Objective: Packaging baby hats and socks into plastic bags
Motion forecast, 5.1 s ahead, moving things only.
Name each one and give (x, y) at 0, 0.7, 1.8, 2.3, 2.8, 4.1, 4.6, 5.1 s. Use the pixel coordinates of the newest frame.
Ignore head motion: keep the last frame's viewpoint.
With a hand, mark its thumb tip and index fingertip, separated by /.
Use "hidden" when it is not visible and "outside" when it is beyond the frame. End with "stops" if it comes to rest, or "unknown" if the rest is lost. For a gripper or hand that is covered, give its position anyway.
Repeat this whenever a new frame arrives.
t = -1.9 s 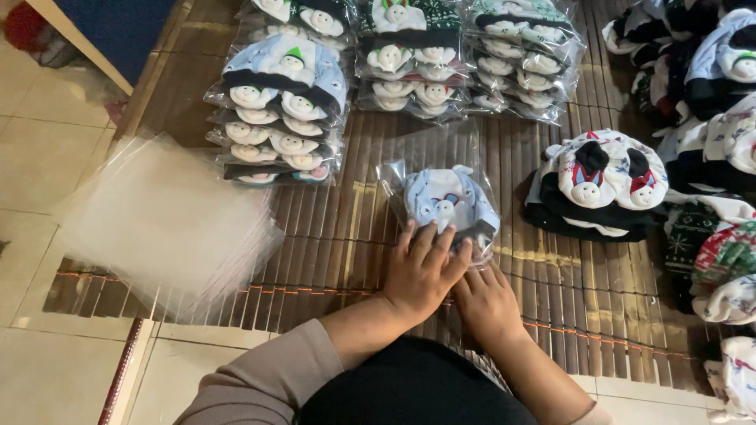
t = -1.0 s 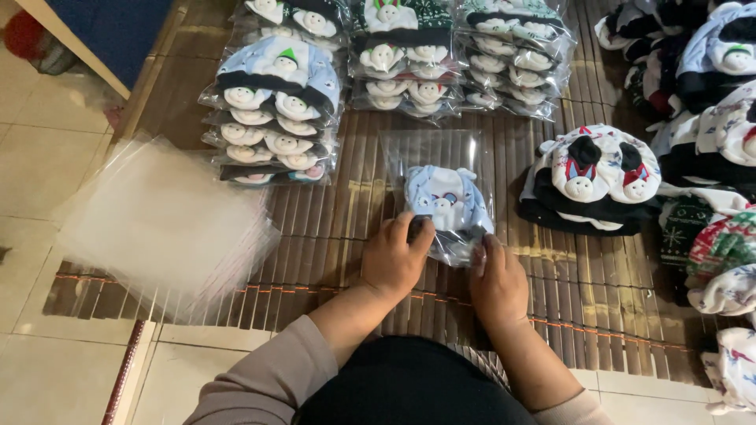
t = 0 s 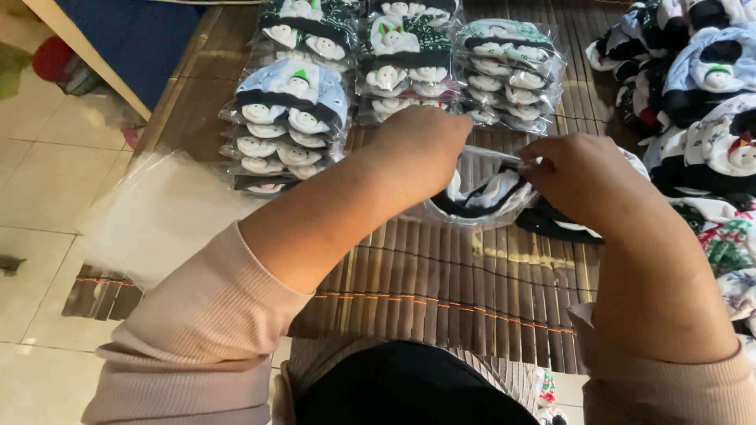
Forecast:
light blue baby hat and socks set: (478, 197) (469, 164) (442, 196) (442, 199) (451, 207) (446, 206) (435, 196) (434, 196)
clear plastic bag: (476, 189) (477, 157) (449, 220) (449, 221) (456, 229) (451, 224) (443, 217) (442, 215)
left hand: (441, 149)/(449, 146) (473, 141)/(468, 119) (394, 226)/(408, 184) (392, 228)/(398, 180) (423, 226)/(408, 185) (434, 312)/(470, 271) (444, 288)/(468, 270) (449, 299)/(472, 276)
right hand: (534, 175)/(530, 165) (550, 144)/(541, 118) (443, 247)/(443, 214) (420, 233)/(415, 208) (424, 246)/(434, 229) (446, 272)/(444, 236) (439, 262)/(429, 223) (425, 252)/(413, 224)

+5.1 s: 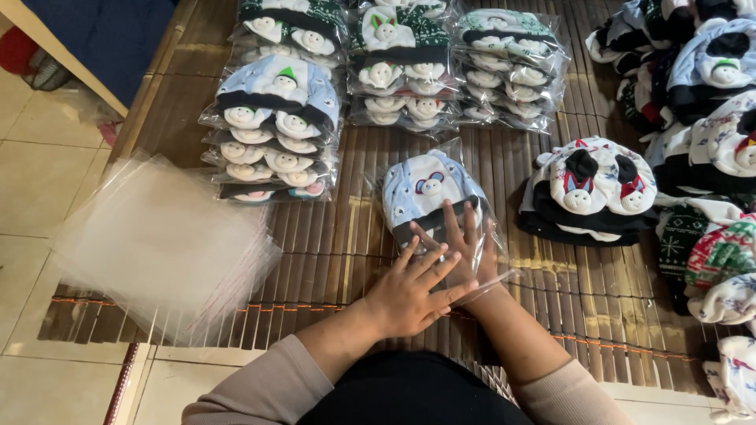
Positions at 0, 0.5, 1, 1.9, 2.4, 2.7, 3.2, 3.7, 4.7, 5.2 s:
light blue baby hat and socks set: (432, 198) (434, 201) (431, 210) (433, 215) stops
clear plastic bag: (441, 218) (441, 224) (435, 236) (429, 245) stops
left hand: (451, 309)/(474, 285) (435, 294)/(463, 279) (394, 307)/(407, 288) (425, 226)/(420, 192) (429, 230)/(422, 186) (429, 233)/(422, 187) (437, 209)/(426, 170) (440, 225)/(423, 179) (378, 251)/(364, 231) (373, 252)/(371, 250)
right hand: (423, 256)/(410, 228) (431, 283)/(426, 245) (524, 289)/(515, 297) (457, 222)/(460, 190) (443, 225)/(446, 190) (442, 225)/(445, 191) (449, 210)/(448, 176) (427, 212)/(428, 178) (490, 259)/(491, 254) (486, 266)/(486, 265)

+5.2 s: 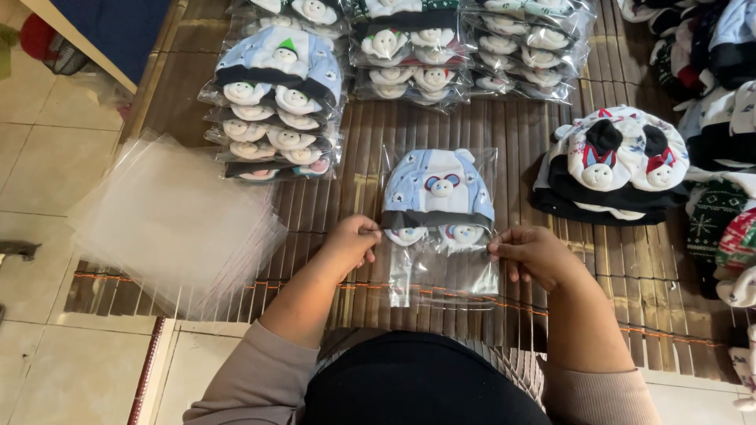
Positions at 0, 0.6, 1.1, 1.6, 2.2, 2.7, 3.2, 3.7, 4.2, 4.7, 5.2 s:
light blue baby hat and socks set: (438, 197) (436, 199) (437, 198) (459, 182) (452, 210) (447, 205) (446, 204) (447, 204) (446, 205) stops
clear plastic bag: (439, 224) (437, 226) (439, 223) (461, 185) (454, 212) (447, 208) (446, 206) (447, 206) (446, 208) stops
left hand: (378, 235)/(377, 232) (382, 243)/(377, 236) (382, 247)/(369, 212) (384, 228)/(404, 211) (391, 252)/(388, 228) (451, 201)/(450, 163) (449, 206)/(443, 166) (448, 207)/(442, 167) (446, 208)/(440, 168) (444, 210)/(439, 170) (446, 211)/(433, 165)
right hand: (496, 247)/(496, 246) (492, 256)/(492, 250) (495, 253)/(491, 244) (514, 237)/(521, 229) (508, 264)/(512, 261) (456, 206)/(454, 173) (457, 206)/(448, 167) (460, 206)/(448, 165) (458, 206)/(448, 165) (456, 210)/(448, 169) (454, 207)/(459, 169)

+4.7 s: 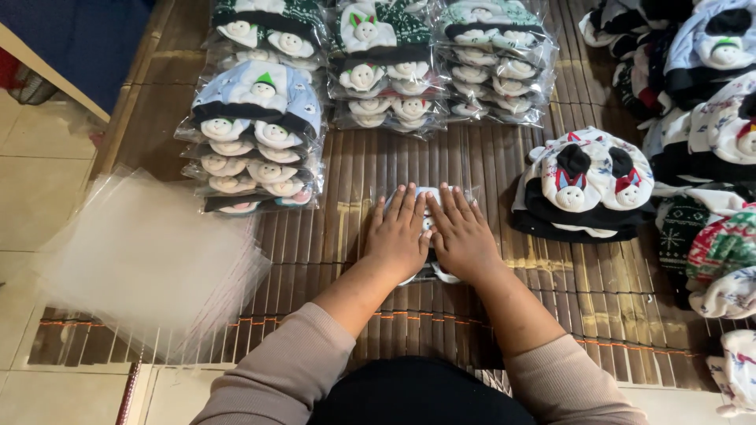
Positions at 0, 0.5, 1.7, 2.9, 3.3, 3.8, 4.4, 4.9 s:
light blue baby hat and socks set: (428, 233) (428, 236) (428, 237) (431, 234) (459, 180) (470, 154) (472, 161) (472, 161)
clear plastic bag: (428, 234) (428, 237) (428, 238) (432, 235) (461, 181) (471, 155) (473, 162) (473, 162)
left hand: (427, 235)/(421, 196) (429, 237)/(415, 192) (426, 236)/(415, 192) (408, 256)/(408, 217) (403, 274)/(398, 229) (403, 277)/(397, 237) stops
right hand: (439, 234)/(430, 195) (437, 232)/(440, 195) (442, 228)/(440, 199) (408, 295)/(410, 245) (442, 224)/(440, 185) (464, 191)/(459, 158) (563, 218)/(574, 160) (581, 221)/(586, 169)

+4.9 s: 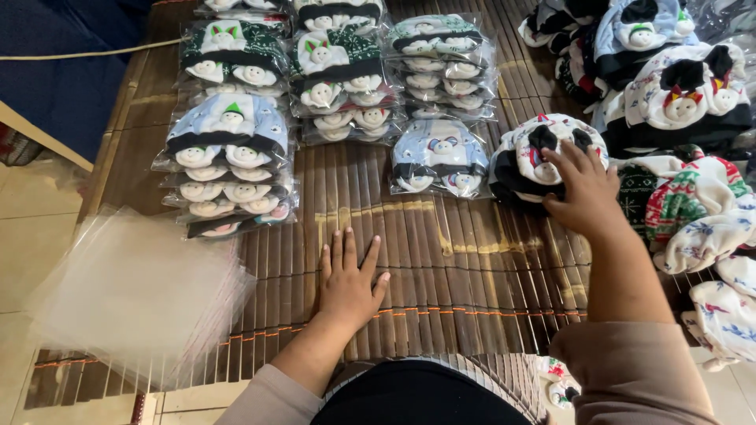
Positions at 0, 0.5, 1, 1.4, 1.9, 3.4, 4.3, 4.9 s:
light blue baby hat and socks set: (439, 158) (436, 155) (445, 142) (442, 126) (439, 105) stops
clear plastic bag: (439, 159) (437, 156) (446, 144) (442, 128) (440, 106) stops
white bunny baby hat with black brim: (545, 168) (545, 168) (545, 168) (545, 168) (545, 168) (588, 123) (406, 225) (408, 232)
white bunny baby sock with black cuff: (542, 153) (542, 153) (542, 153) (542, 153) (542, 153) hidden (392, 250) (394, 258)
white bunny baby sock with black cuff: (584, 153) (584, 153) (584, 153) (584, 153) (584, 153) hidden (434, 235) (437, 238)
left hand: (386, 275)/(375, 237) (388, 277)/(377, 239) (389, 281)/(376, 240) (389, 280)/(375, 240) (389, 278)/(375, 237) (388, 283)/(377, 243) (389, 282)/(363, 245) (379, 272)/(389, 250)
right hand: (549, 200)/(545, 151) (412, 161)/(418, 136) (423, 152)/(428, 128) (420, 134)/(424, 113) (414, 112)/(419, 94) (602, 141)/(609, 114) (417, 266)/(388, 238) (444, 263)/(430, 244)

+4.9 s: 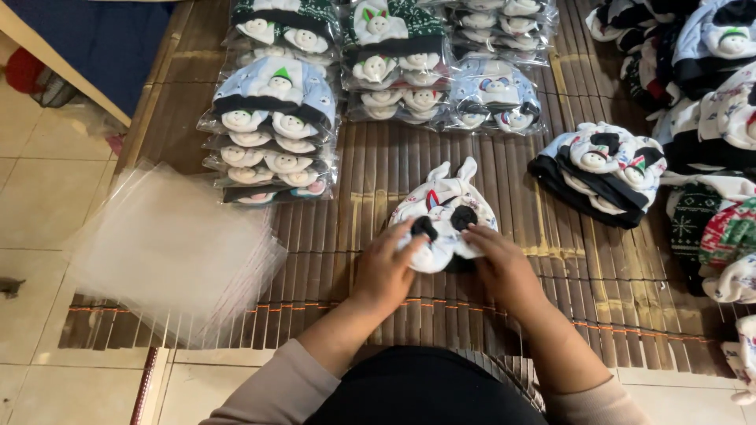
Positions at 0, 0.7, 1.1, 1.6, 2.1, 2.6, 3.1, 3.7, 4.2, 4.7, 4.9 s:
white bunny baby hat with black brim: (446, 215) (446, 215) (451, 221) (448, 224) (443, 230) (448, 227) (453, 226) (447, 222) (448, 225) (435, 223) (446, 220)
white bunny baby sock with black cuff: (428, 243) (356, 237) (357, 234) (357, 234) (357, 234) (357, 234) (357, 234) (357, 234) (354, 231) (445, 209) (507, 213)
white bunny baby sock with black cuff: (470, 229) (525, 230) (543, 229) (573, 232) (564, 237) (562, 233) (566, 222) (469, 259) (473, 264) stops
left hand: (410, 255)/(425, 234) (397, 266)/(402, 244) (431, 256)/(431, 238) (421, 237)/(424, 232) (414, 227)/(416, 231) (426, 222)/(429, 221) (440, 208)/(433, 208) (445, 239)/(445, 238) (452, 249)/(447, 247) (437, 259)/(438, 244) (432, 236)/(429, 227)
right hand: (476, 255)/(465, 234) (521, 255)/(525, 240) (542, 239)/(559, 234) (589, 230)/(598, 228) (581, 235)/(589, 233) (573, 236)/(583, 229) (555, 242)/(571, 220) (457, 282)/(457, 248) (346, 274)/(321, 246) (463, 223)/(459, 189) (507, 233)/(520, 198)

